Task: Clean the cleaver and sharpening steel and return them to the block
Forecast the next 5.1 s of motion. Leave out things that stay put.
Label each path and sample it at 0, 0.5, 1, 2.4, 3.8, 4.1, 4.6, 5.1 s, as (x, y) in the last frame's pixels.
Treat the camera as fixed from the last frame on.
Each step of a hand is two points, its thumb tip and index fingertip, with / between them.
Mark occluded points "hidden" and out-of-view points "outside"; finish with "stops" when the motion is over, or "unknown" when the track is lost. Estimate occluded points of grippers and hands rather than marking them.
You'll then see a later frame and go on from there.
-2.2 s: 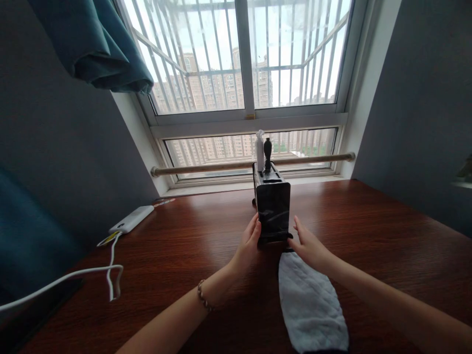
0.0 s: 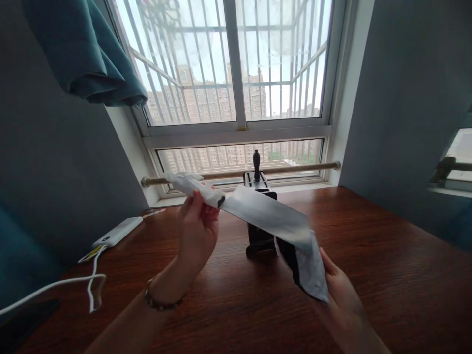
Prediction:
cleaver with white-wrapped handle: (243, 205) (301, 252) (281, 275) (281, 296) (286, 306) (287, 301) (291, 296) (293, 294)
gray and black cleaning cloth: (307, 264) (348, 271) hidden (318, 261) (294, 269) (319, 252) (348, 276) (350, 295)
left hand: (200, 190)/(203, 187) (264, 288)/(265, 259) (258, 286)/(278, 328) (272, 353)/(265, 338) outside/(265, 345) outside/(266, 345) outside/(272, 346) outside/(274, 344)
right hand: (313, 246)/(299, 237) (385, 257)/(353, 242) unknown

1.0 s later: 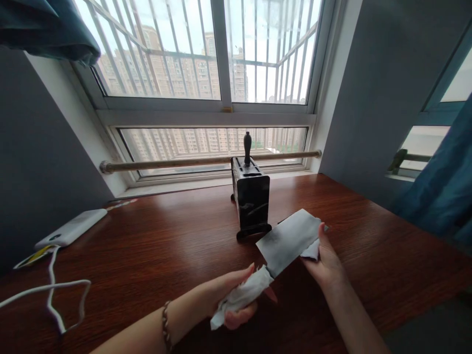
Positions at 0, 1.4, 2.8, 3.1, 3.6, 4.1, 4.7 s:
cleaver with white-wrapped handle: (279, 254) (279, 273) (284, 281) (285, 277) (287, 272) (289, 270) (281, 262)
gray and black cleaning cloth: hidden (308, 238) (288, 248) (307, 231) (332, 248) (333, 264) (294, 277)
left hand: (255, 267)/(275, 302) (272, 325)/(263, 312) (271, 333)/(263, 318) (271, 335)/(264, 318) (274, 333)/(269, 318) (272, 333)/(270, 316) (275, 321)/(271, 309)

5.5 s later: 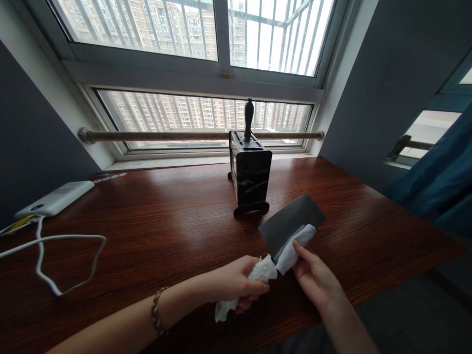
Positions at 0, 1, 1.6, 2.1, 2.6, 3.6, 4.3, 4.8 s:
cleaver with white-wrapped handle: (281, 236) (285, 239) (280, 239) (277, 230) (276, 251) (277, 241) (274, 236) (272, 235)
gray and black cleaning cloth: (295, 248) (311, 235) (336, 224) (356, 215) (303, 220) (316, 265) (268, 273) (305, 283)
left hand: (269, 292)/(268, 281) (268, 297)/(269, 284) (263, 247)/(274, 295) (257, 260)/(253, 259) (253, 265)/(252, 262) (252, 262)/(252, 261) stops
right hand: (294, 241)/(296, 234) (308, 227)/(312, 225) unknown

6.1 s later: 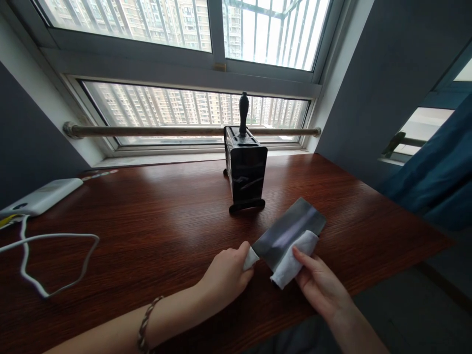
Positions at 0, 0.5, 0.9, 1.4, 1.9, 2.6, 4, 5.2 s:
cleaver with white-wrapped handle: (279, 242) (280, 249) (285, 254) (286, 255) (296, 235) (279, 236) (271, 218) (269, 242)
gray and black cleaning cloth: (294, 259) (327, 230) (326, 223) (324, 214) (258, 244) (280, 278) (267, 253) (303, 213)
left hand: (249, 267)/(248, 264) (245, 267)/(247, 260) (248, 269)/(249, 264) (251, 268)/(250, 265) (249, 268)/(250, 264) (252, 262)/(249, 262) (245, 293)/(248, 285) (251, 298)/(253, 289)
right hand: (295, 246)/(296, 239) (322, 223)/(326, 219) unknown

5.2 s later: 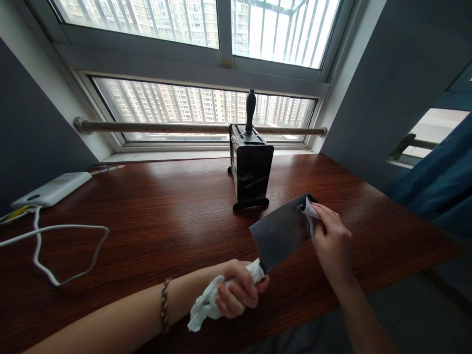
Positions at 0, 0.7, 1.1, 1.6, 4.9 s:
cleaver with white-wrapped handle: (274, 241) (271, 215) (254, 196) (257, 200) (283, 255)
gray and black cleaning cloth: (309, 213) (317, 235) (260, 250) (300, 226) (336, 213)
left hand: (255, 296)/(257, 287) (244, 295)/(246, 279) (231, 271)/(231, 260) (235, 267)/(236, 258) (250, 304)/(254, 297)
right hand: (316, 221)/(307, 207) (315, 227)/(310, 217) (247, 272)/(230, 265) (301, 232)/(288, 221) (333, 212)/(332, 204)

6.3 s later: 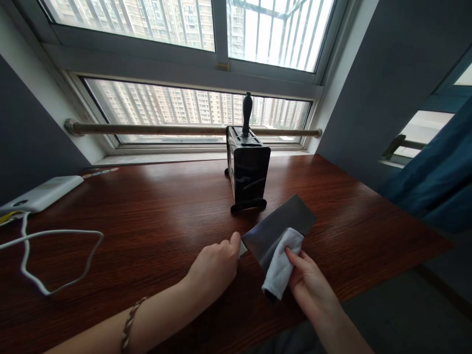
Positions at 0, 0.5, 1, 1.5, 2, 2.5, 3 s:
cleaver with white-wrapped handle: (269, 235) (272, 245) (294, 231) (290, 233) (271, 251) (268, 241) (220, 228)
gray and black cleaning cloth: (282, 264) (329, 226) (266, 246) (260, 248) (293, 211) (309, 211) (288, 229)
left hand: (230, 252)/(235, 246) (228, 256)/(238, 248) (233, 261)/(240, 253) (234, 262)/(241, 252) (233, 262)/(240, 257) (218, 256)/(233, 248) (154, 208)/(158, 216)
right hand: (285, 248)/(285, 243) (329, 219)/(333, 219) (271, 259)/(255, 239) (266, 259)/(248, 240) (300, 217)/(290, 207) (298, 202)/(297, 207) (275, 209)/(264, 220)

